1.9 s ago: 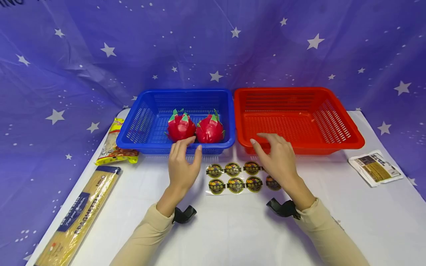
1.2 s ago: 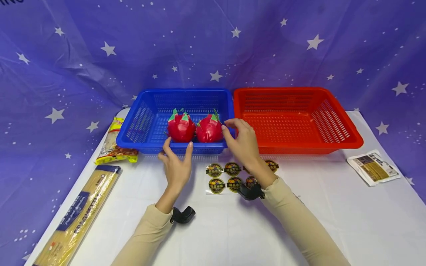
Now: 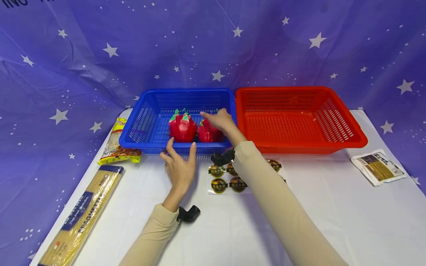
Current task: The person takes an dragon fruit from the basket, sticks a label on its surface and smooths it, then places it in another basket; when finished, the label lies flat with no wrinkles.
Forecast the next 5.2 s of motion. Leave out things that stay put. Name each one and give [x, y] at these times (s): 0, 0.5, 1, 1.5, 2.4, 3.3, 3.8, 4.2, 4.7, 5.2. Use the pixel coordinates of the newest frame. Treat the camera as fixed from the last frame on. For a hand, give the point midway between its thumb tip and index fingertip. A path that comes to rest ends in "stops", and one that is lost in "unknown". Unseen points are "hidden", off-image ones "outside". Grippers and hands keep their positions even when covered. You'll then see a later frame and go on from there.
red dragon fruit: [209, 131] [208, 130] [205, 131] [203, 131] [209, 126] [237, 220] [237, 224] [236, 224] [238, 219] [239, 218]
right hand: [212, 111] [209, 119] [204, 123] [202, 124] [212, 113] [239, 204] [236, 209] [237, 207] [239, 204] [244, 195]

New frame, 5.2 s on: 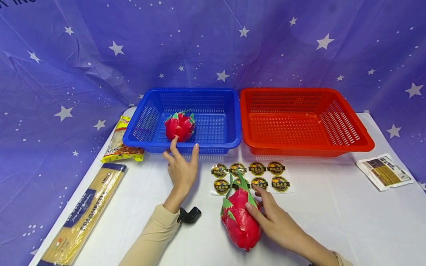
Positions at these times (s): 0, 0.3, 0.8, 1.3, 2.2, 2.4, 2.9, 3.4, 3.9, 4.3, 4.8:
round black and gold label: [219, 171] [219, 171] [219, 171] [219, 171] [219, 171] [219, 171] [219, 171] [223, 169] [224, 170] [225, 169] [229, 164]
left hand: [185, 141] [185, 141] [203, 160] [210, 167] [220, 170] stops
right hand: [248, 197] [252, 190] [264, 174] [244, 160] [228, 158] [228, 157] [228, 163] [225, 166] [225, 168] [226, 166] [231, 161]

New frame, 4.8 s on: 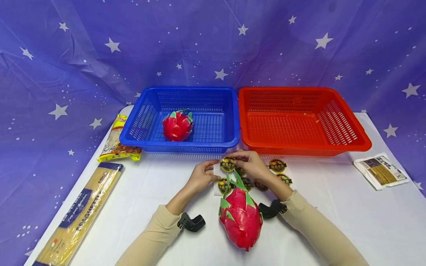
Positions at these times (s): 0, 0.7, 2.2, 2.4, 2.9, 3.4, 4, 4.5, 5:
red dragon fruit: [241, 219] [241, 219] [244, 224] [242, 215] [239, 196] [240, 196] [240, 197] [240, 196] [243, 194]
round black and gold label: [228, 164] [258, 171] [268, 192] [268, 191] [255, 199] [250, 205] [251, 204] [251, 205] [253, 200]
left hand: [218, 170] [214, 175] [237, 211] [234, 204] [231, 187] stops
right hand: [229, 160] [259, 167] [272, 187] [272, 186] [259, 192] [252, 195] [251, 198] [247, 199] [261, 185]

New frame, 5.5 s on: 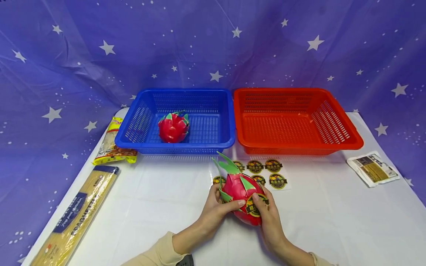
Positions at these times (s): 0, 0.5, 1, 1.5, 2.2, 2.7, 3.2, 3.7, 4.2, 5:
red dragon fruit: [244, 198] [243, 199] [243, 196] [242, 196] [243, 197] [244, 199] [245, 201] [248, 199] [270, 170] [269, 114]
round black and gold label: [257, 205] [257, 205] [253, 201] [251, 201] [254, 202] [254, 207] [255, 210] [258, 210] [277, 186] [268, 114]
left hand: [234, 193] [234, 193] [232, 189] [231, 188] [232, 191] [234, 191] [235, 192] [239, 190] [235, 155] [250, 135]
right hand: [253, 189] [252, 189] [257, 185] [254, 187] [247, 194] [256, 183] [250, 186] [253, 185] [281, 154] [273, 100]

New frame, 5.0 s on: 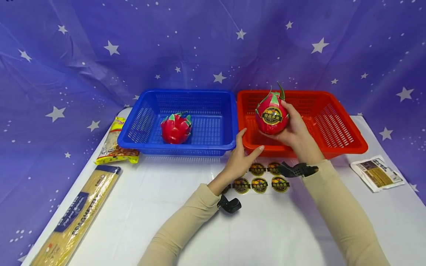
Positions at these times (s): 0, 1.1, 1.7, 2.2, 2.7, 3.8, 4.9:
red dragon fruit: [272, 116] [260, 132] [260, 132] [264, 132] [271, 132] stops
round black and gold label: [272, 116] [254, 135] [252, 136] [259, 135] [271, 134] stops
left hand: [253, 137] [255, 139] [255, 138] [255, 138] [252, 142] [167, 143] [147, 146]
right hand: [276, 102] [257, 124] [266, 121] [270, 124] [279, 127] [236, 132] [187, 121]

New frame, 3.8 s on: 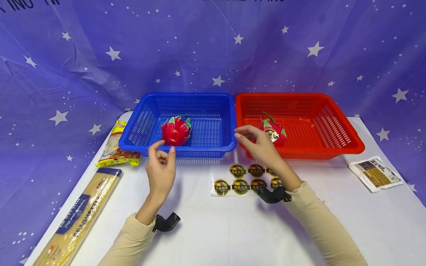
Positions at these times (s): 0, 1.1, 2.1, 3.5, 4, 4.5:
left hand: [167, 145] [147, 148] stops
right hand: [234, 134] [187, 124] [176, 125] [178, 128] [178, 127] [175, 123]

